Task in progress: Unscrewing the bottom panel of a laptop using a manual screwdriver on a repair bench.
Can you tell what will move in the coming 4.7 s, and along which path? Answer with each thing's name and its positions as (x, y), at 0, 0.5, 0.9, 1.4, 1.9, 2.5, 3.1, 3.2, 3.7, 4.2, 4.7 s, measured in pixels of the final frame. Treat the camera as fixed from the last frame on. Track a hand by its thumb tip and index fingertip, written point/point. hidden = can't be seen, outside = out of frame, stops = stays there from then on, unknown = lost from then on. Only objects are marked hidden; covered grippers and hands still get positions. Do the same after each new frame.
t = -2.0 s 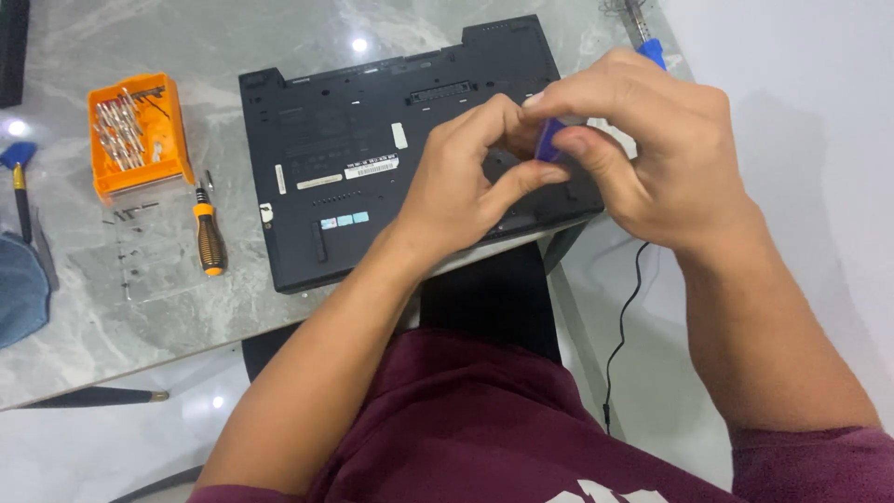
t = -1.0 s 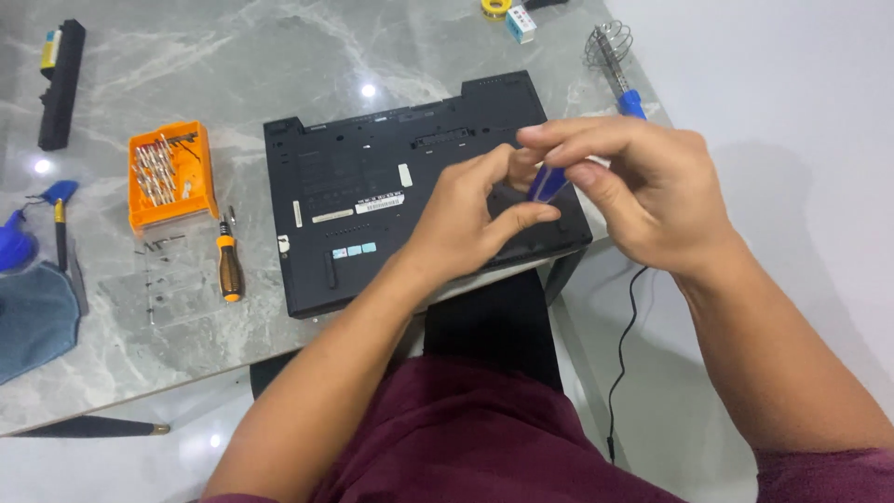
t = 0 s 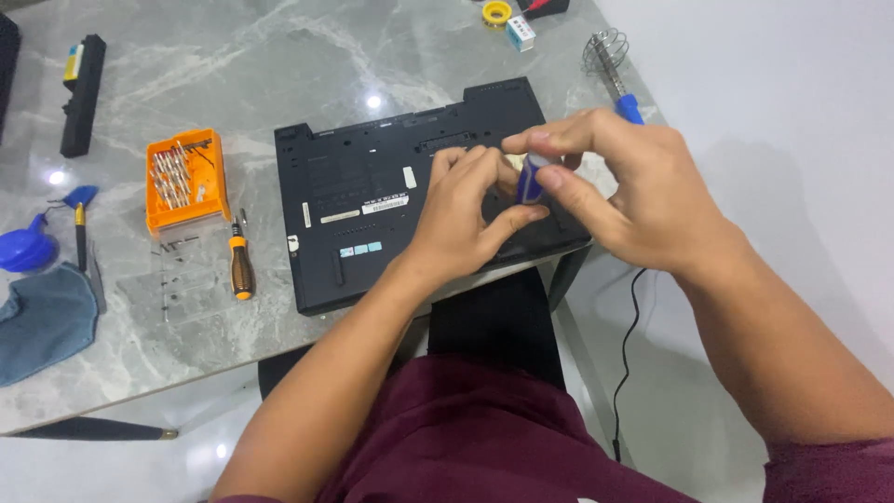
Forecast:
blue-handled screwdriver: (529, 183) (541, 192) (543, 190) (533, 184) (529, 200) (530, 191) (522, 202) (524, 200) (534, 193) (526, 205) (530, 193)
left hand: (546, 212)/(516, 198) (536, 211)/(550, 179) (548, 203)/(544, 201) (553, 215)/(526, 189) (549, 198)/(512, 207) (541, 214)/(520, 204) (541, 206)/(516, 203) (545, 204)/(514, 203) (544, 216)/(535, 206) (545, 210)/(511, 216) (542, 213)/(535, 195)
right hand: (543, 173)/(547, 155) (539, 164)/(565, 159) (533, 170)/(561, 158) (544, 165)/(550, 149) (516, 160)/(551, 160) (534, 171)/(537, 158) (508, 175)/(536, 160) (518, 168)/(540, 157) (551, 176)/(539, 155) (515, 165)/(523, 158) (532, 166)/(512, 160)

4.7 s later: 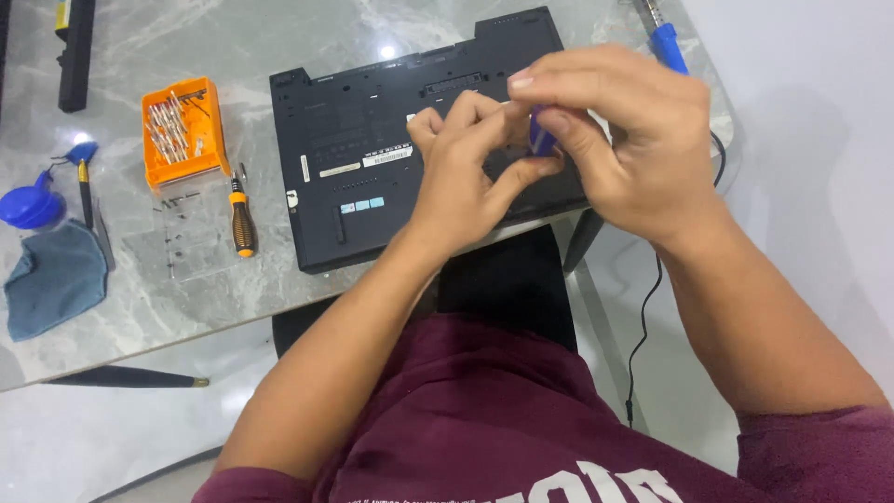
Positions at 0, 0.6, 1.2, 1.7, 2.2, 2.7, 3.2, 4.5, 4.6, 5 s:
blue-handled screwdriver: (541, 136) (539, 148) (471, 99) outside outside outside (160, 118) (467, 131) (496, 166) (533, 201)
blue spray bottle: hidden hidden outside outside outside outside (165, 27) outside outside outside
left hand: (555, 160)/(549, 139) (551, 160)/(524, 160) (356, 186)/(346, 114) outside outside outside (181, 63)/outside (499, 130)/(531, 84) (504, 172)/(547, 125) (505, 223)/(543, 171)
right hand: (542, 100)/(519, 94) (518, 117)/(545, 86) (534, 107)/(588, 102) outside outside outside (177, 45)/outside outside outside outside

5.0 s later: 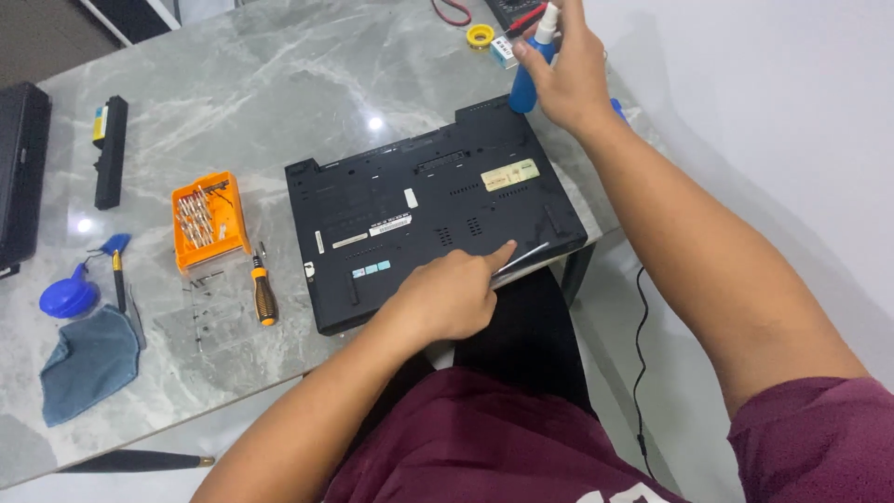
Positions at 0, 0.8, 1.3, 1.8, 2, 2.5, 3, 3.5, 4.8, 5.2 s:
blue-handled screwdriver: (506, 268) (504, 290) (461, 301) (409, 249) (469, 214) (575, 196) (563, 197) (590, 155) (530, 165) (527, 166)
blue spray bottle: (532, 67) (503, 58) (461, 81) (456, 72) stops
black laptop with stickers on its base: (430, 218) (430, 218) (430, 218) (430, 218) (430, 218) (430, 218) (421, 208) (414, 190) stops
left hand: (483, 291)/(512, 241) (483, 306)/(506, 247) (494, 299)/(485, 231) (400, 205)/(420, 161) (454, 166)/(479, 124) (506, 293)/(513, 216) (488, 279)/(498, 227) (477, 258)/(496, 220) (485, 252)/(498, 216) (485, 252)/(498, 214)
right hand: (520, 43)/(536, 6) (485, 43)/(503, 15) (442, 82)/(445, 27) (505, 231)/(488, 225) (500, 262)/(486, 258) (553, 245)/(558, 239) (536, 249)/(561, 243) (583, 183)/(595, 185) (538, 153)/(570, 103) (535, 163)/(564, 109)

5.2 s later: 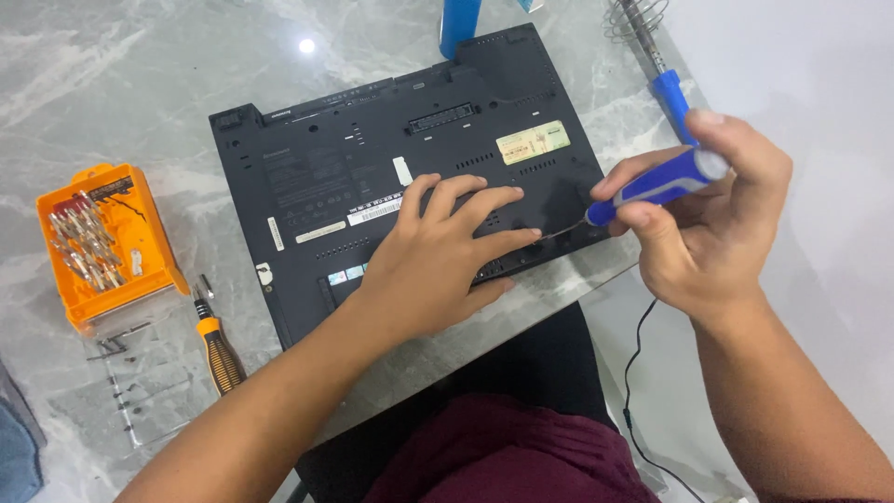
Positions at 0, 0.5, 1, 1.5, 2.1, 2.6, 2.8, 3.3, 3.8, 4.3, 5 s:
blue-handled screwdriver: (619, 204) (610, 211) (602, 214) (600, 215) (608, 223) (607, 204) (598, 208) (591, 205) (600, 212) (614, 209) (607, 209)
left hand: (513, 282)/(533, 234) (512, 282)/(532, 236) (514, 283)/(530, 239) (516, 281)/(531, 239) (525, 261)/(546, 220) (604, 218)/(605, 229) (603, 218)/(610, 215) (599, 234)/(600, 215) (610, 246)/(594, 211) (614, 232)/(608, 208) (615, 238)/(622, 239)
right hand: (628, 199)/(698, 128) (650, 216)/(647, 149) (654, 198)/(662, 164) (626, 202)/(664, 170) (645, 203)/(658, 170) (628, 202)/(654, 164) (611, 191)/(646, 163) (603, 194)/(639, 181) (649, 220)/(656, 184) (638, 182)/(675, 187) (659, 193)/(646, 177)

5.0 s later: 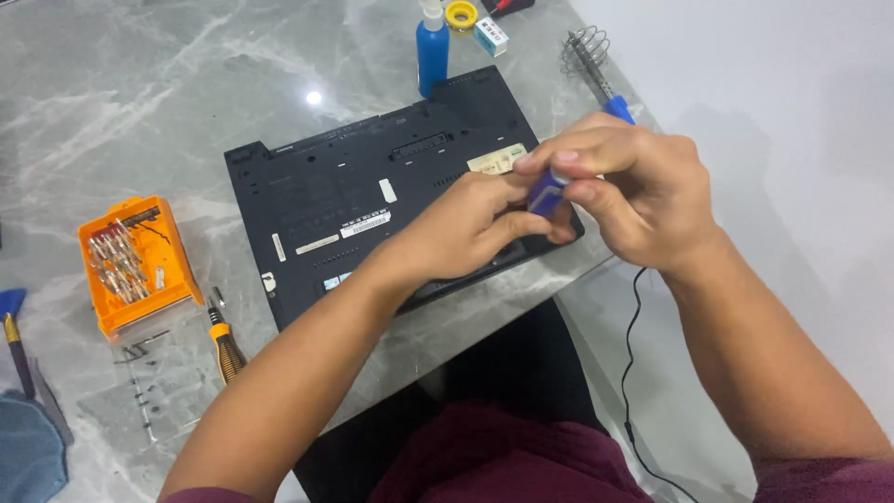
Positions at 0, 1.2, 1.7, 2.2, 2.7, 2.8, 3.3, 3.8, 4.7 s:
blue-handled screwdriver: (542, 198) (512, 197) (523, 204) (531, 211) (523, 222) (526, 216) (516, 215) (525, 209) (515, 213)
left hand: (553, 222)/(566, 228) (487, 273)/(518, 235) (516, 237)/(527, 245) (522, 230)/(524, 245) (519, 232)/(519, 247) (518, 232)/(519, 245) (512, 231)/(519, 245) (512, 236)/(513, 246) (511, 240)/(510, 251)
right hand: (573, 179)/(560, 167) (532, 87)/(517, 101) (513, 155)/(499, 170) (600, 98)/(547, 175) (562, 151)/(594, 216) (558, 132)/(552, 191) (553, 101)/(559, 192) (571, 107)/(531, 157) (542, 84)/(542, 171)

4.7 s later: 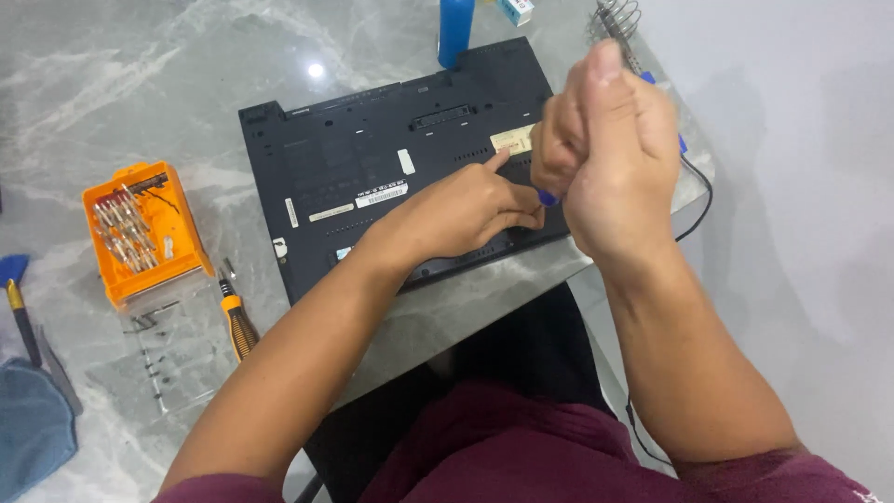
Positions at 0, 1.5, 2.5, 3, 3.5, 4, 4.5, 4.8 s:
left hand: (537, 224)/(534, 236) (532, 223)/(546, 220) (511, 244)/(526, 236) (536, 228)/(540, 237) (547, 226)/(570, 198) (574, 222)/(575, 228) (566, 221)/(573, 220) (574, 226)/(574, 218)
right hand: (605, 56)/(590, 151) (607, 58)/(584, 133) (558, 148)/(538, 162) (550, 189)/(591, 158) (583, 201)/(588, 180) (563, 184)/(615, 152) (579, 152)/(640, 174) (588, 153)/(638, 181)

